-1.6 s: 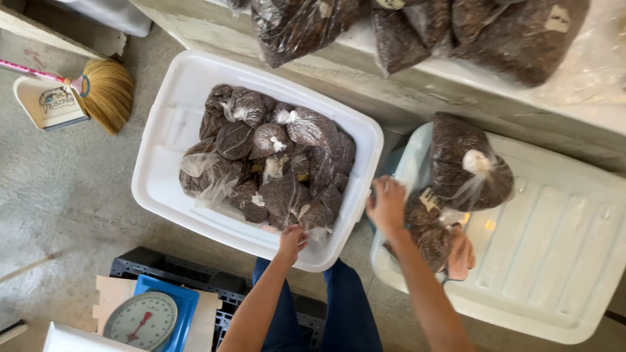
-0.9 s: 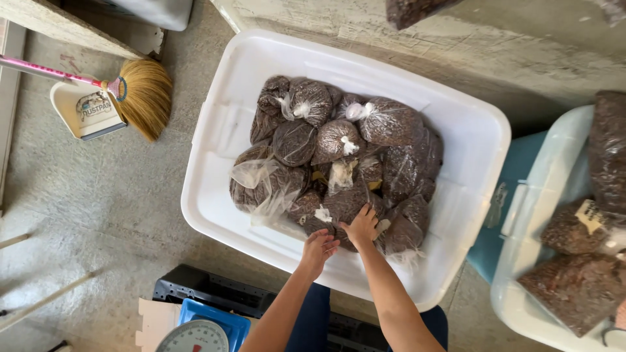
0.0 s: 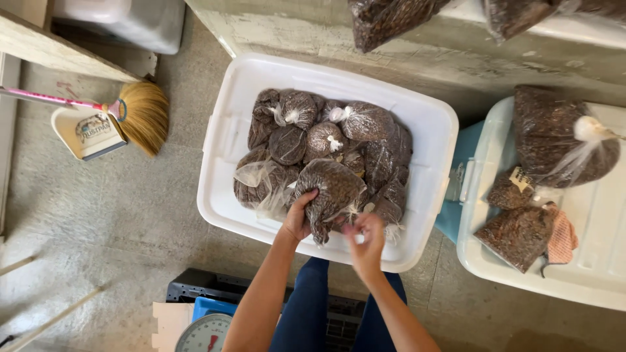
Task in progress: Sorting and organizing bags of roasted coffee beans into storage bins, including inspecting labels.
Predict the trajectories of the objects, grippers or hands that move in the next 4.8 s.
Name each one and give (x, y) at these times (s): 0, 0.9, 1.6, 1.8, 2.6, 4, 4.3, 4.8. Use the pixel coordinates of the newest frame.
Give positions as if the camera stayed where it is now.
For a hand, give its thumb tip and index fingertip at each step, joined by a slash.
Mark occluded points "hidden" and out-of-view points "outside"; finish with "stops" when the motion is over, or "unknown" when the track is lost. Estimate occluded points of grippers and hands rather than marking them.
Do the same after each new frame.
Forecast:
flat clear bag of coffee beans: (330, 194) (395, 192) (488, 178) (511, 157) outside hidden hidden hidden
small bean bag with loose plastic top: (389, 204) (389, 204) (389, 204) (389, 204) (391, 202) (352, 185) (353, 175) (368, 174)
left hand: (319, 187)/(331, 189) (386, 160)/(368, 172) (491, 177)/(463, 188) (512, 154)/(478, 138) (418, 208)/(418, 209) (312, 165)/(345, 171) (355, 183)/(347, 150) (381, 225)/(342, 156)
right hand: (346, 225)/(360, 226) (437, 184)/(421, 184) (475, 178)/(477, 158) (509, 157)/(517, 135) outside (368, 205)/(362, 205) (390, 185)/(400, 166) (408, 165)/(397, 153)

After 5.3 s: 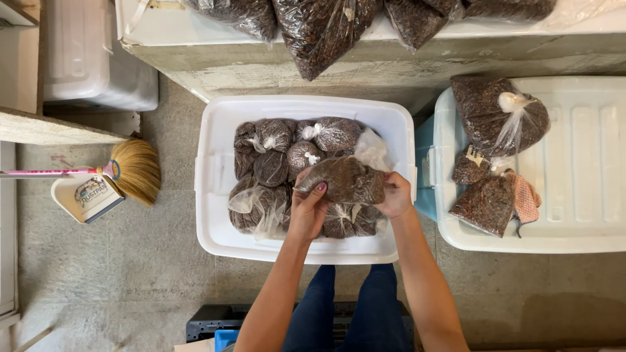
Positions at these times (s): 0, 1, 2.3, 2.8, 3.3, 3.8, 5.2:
small bean bag with loose plastic top: (341, 181) (343, 186) (505, 154) (504, 159) stops
large bean bag with tape label: hidden hidden (379, 200) (372, 205) (368, 204) (368, 204) (333, 157)
left hand: (322, 183)/(314, 171) (329, 190)/(322, 166) (375, 237)/(375, 229) (345, 229)/(344, 222) (337, 232)/(338, 229) (335, 231)/(336, 227) (333, 154)/(307, 179)
right hand: (387, 184)/(373, 172) (381, 192)/(377, 183) (505, 159)/(537, 165) (372, 200)/(386, 198) (377, 198)/(378, 200) (380, 201)/(379, 206) (370, 176)/(398, 148)

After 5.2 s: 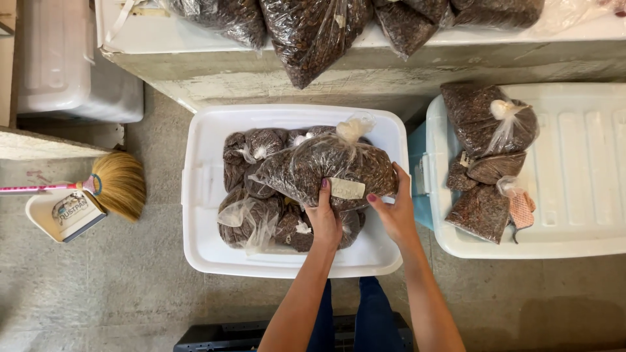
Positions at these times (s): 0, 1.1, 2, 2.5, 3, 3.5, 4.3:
large bean bag with tape label: (328, 171) (375, 165) (538, 221) (529, 230) stops
left hand: (329, 169)/(302, 195) (379, 163)/(352, 163) (476, 238)/(474, 232) (371, 240)/(373, 241) (308, 246)/(311, 248) (296, 249)/(299, 249) (303, 247)/(305, 247)
right hand: (368, 192)/(395, 162) (405, 190)/(412, 169) (540, 236)/(550, 241) (419, 217)/(422, 202) (325, 233)/(343, 218) (340, 226)/(338, 220) (339, 227)/(341, 229)

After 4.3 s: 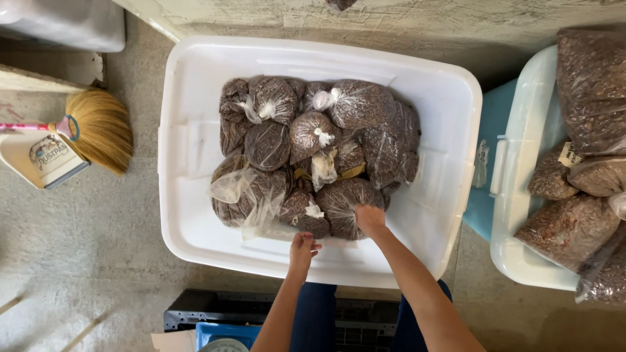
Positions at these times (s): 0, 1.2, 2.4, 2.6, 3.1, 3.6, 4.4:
small dark bean bag with white knot: (306, 213) (292, 213) (339, 192) (360, 194) (394, 184) (452, 167) (479, 162)
left hand: (309, 236)/(312, 236) (278, 239)/(277, 236) (329, 208)/(328, 188) (344, 220)/(367, 194) (395, 189)/(373, 170) (435, 167)/(417, 169) (473, 149)/(433, 160)
right hand: (356, 213)/(358, 214) (304, 224)/(308, 225) (367, 165)/(358, 151) (361, 188)/(361, 158) (423, 151)/(410, 168) (457, 187)/(450, 145) (483, 139)/(474, 144)

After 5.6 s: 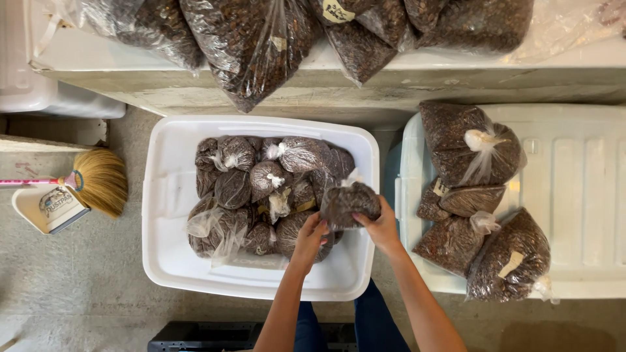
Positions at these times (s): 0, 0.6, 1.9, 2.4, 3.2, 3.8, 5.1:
small dark bean bag with white knot: (349, 205) (507, 207) hidden hidden (496, 223) stops
bean bag labeled Quakers with pink knot: (259, 238) (259, 238) (261, 237) (251, 240) (275, 225) (343, 192) (367, 173)
left hand: (326, 221)/(325, 213) (318, 230)/(322, 233) (234, 271)/(238, 270) (240, 253)/(225, 243) (256, 225)/(260, 218) (317, 200)/(318, 189) (343, 187)/(348, 176)
right hand: (351, 213)/(363, 201) (498, 219)/(532, 219) (260, 242)/(266, 224) (254, 235)/(254, 237) (272, 184)/(274, 185) (401, 97)/(410, 87) outside

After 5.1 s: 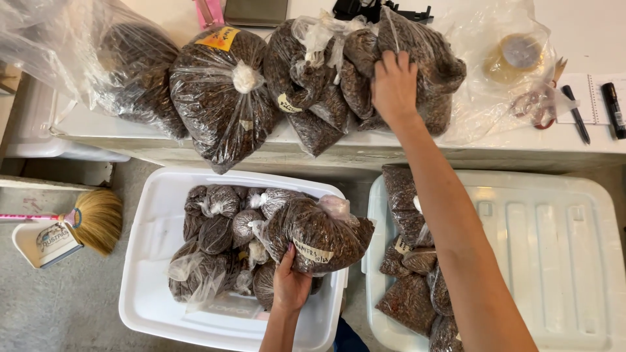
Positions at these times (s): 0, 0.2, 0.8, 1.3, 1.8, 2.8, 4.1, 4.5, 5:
bean bag labeled Quakers with pink knot: (315, 236) (311, 237) (312, 234) (320, 227) (323, 234) (318, 233) (328, 228) stops
small twisted bag of coffee beans: (367, 51) (396, 43) (450, 161) hidden hidden (457, 271) hidden hidden hidden
small pointed bag of coffee beans: (356, 90) (356, 90) (356, 90) (356, 90) (383, 61) (426, 217) (472, 299) stops
left hand: (291, 248)/(299, 237) (287, 248)/(296, 236) (288, 247)/(295, 234) (300, 237)/(304, 225) (303, 244)/(310, 235) (300, 239)/(304, 232) (301, 239)/(310, 225) (301, 238)/(314, 225) (305, 235)/(310, 222)
right hand: (376, 79)/(381, 68) (413, 42)/(409, 32) (472, 142)/(471, 139) (403, 160)/(406, 144) (409, 53)/(408, 41) (466, 204)/(455, 191) (341, 261)/(348, 249) (338, 257)/(350, 248) (351, 237)/(360, 239)

